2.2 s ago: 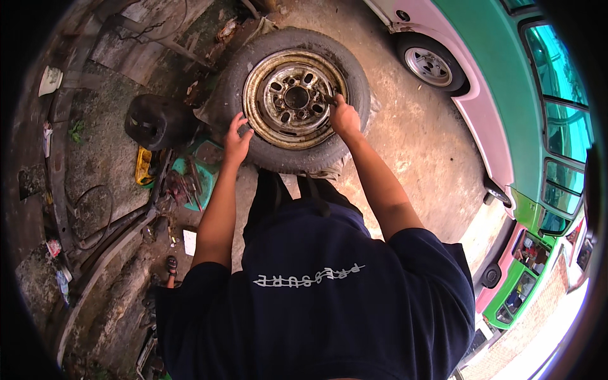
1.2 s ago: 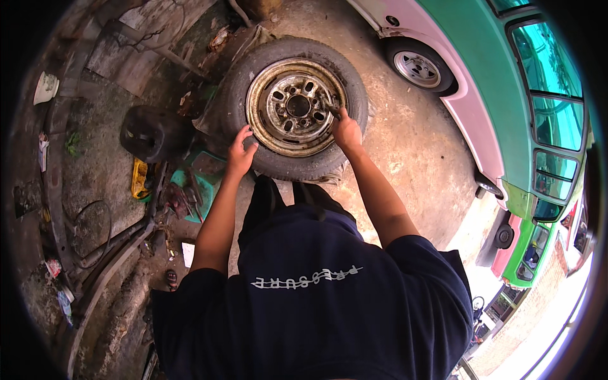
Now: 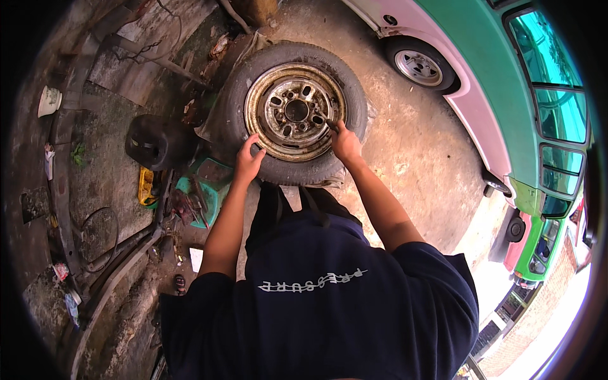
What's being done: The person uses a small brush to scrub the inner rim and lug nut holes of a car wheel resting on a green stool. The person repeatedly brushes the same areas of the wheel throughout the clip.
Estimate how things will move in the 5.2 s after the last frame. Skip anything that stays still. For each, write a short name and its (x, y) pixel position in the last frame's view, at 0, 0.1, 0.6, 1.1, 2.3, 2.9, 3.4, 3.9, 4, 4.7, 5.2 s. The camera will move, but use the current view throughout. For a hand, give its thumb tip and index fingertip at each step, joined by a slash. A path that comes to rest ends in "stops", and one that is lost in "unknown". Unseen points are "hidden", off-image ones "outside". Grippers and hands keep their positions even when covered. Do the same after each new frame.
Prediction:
left hand: (264, 150)/(257, 134) (263, 150)/(256, 134) (259, 145)/(250, 129) (259, 143)/(242, 126) (258, 143)/(240, 126) (257, 142)/(239, 126) (257, 144)/(241, 128) (252, 149)/(244, 127) (251, 149)/(243, 127) (254, 136)/(246, 116) (252, 137)/(242, 116)

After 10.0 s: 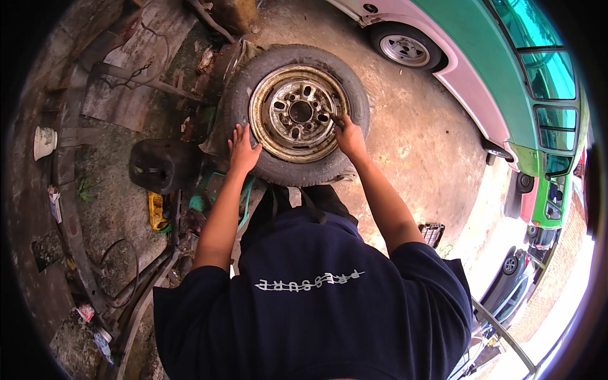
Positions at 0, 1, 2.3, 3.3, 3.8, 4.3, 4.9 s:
left hand: (260, 144)/(245, 123) (255, 136)/(239, 116) (262, 153)/(251, 137) (251, 141)/(253, 134) (253, 136)/(255, 129) (252, 139)/(252, 132) (255, 143)/(255, 136)
right hand: (338, 127)/(339, 120) (350, 116)/(343, 118) (340, 121)/(334, 114) (339, 120)/(337, 113) stops

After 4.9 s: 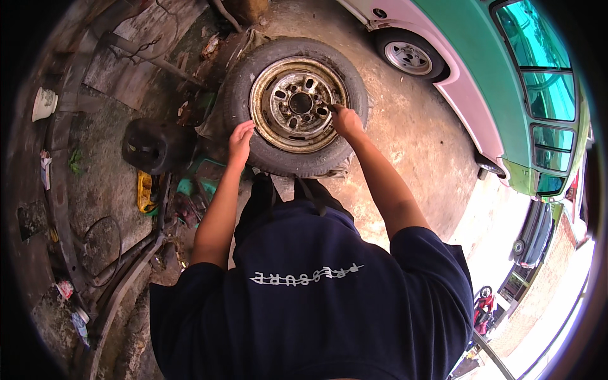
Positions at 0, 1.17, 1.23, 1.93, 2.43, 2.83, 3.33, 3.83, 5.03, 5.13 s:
small dark-handled brush: (332, 107) (332, 116) (333, 117) (339, 118) (325, 112) (324, 120) (324, 113) (328, 125) (332, 108) (332, 105)
left hand: (252, 129)/(252, 122) (248, 126)/(249, 120) (248, 125)/(249, 120) (245, 128)/(246, 121) (244, 130)/(245, 123) (244, 131)/(246, 124) (242, 133)/(243, 127) (241, 133)/(242, 127) (261, 148)/(259, 140) (261, 148)/(259, 140)
right hand: (335, 112)/(333, 108) (336, 120)/(336, 117) (335, 122)/(335, 118) (338, 123)/(339, 119) (328, 119)/(329, 112) (328, 130)/(324, 119) (334, 123)/(327, 112) (336, 133)/(326, 122) (351, 116)/(334, 106) (349, 114)/(334, 104)

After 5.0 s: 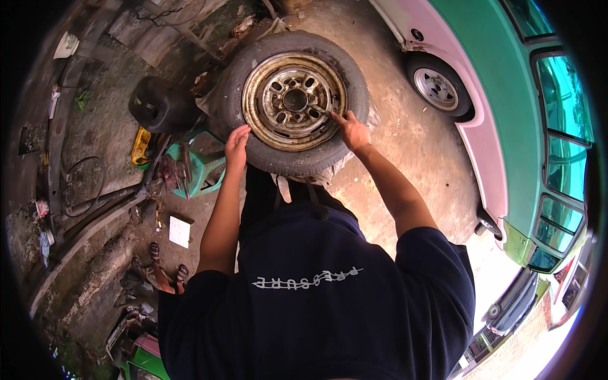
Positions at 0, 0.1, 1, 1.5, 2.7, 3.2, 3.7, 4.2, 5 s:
small dark-handled brush: (330, 114) (330, 111) (321, 124) (324, 117) (309, 135) (307, 134) (313, 130) stops
left hand: (245, 134)/(246, 126) (244, 134)/(246, 126) (247, 137)/(248, 130) (242, 137)/(243, 130) (236, 121)/(239, 115) (230, 118)/(233, 111) stops
right hand: (347, 127)/(332, 112) (346, 124)/(333, 110) (329, 140)/(320, 122) (334, 132)/(325, 117) (309, 149)/(314, 135) (305, 149)/(311, 137) (311, 145)/(322, 133) (305, 143)/(315, 136) (314, 152)/(317, 135)

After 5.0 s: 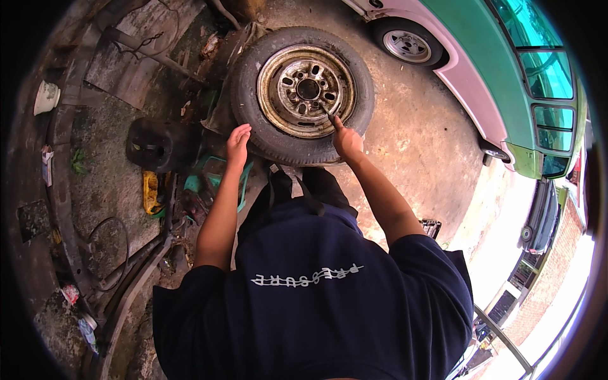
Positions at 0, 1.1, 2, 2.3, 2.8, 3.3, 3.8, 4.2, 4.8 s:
small dark-handled brush: (331, 117) (320, 117) (323, 121) (327, 116) (327, 117) (334, 106) (336, 99) (333, 90) (337, 89)
right hand: (339, 132)/(335, 117) (322, 128)/(325, 116) (326, 128)/(328, 119) (328, 123)/(330, 113) (335, 125)/(328, 115) (342, 117)/(341, 106) (347, 109)/(340, 96) (342, 98)/(339, 91) (350, 98)/(335, 87)

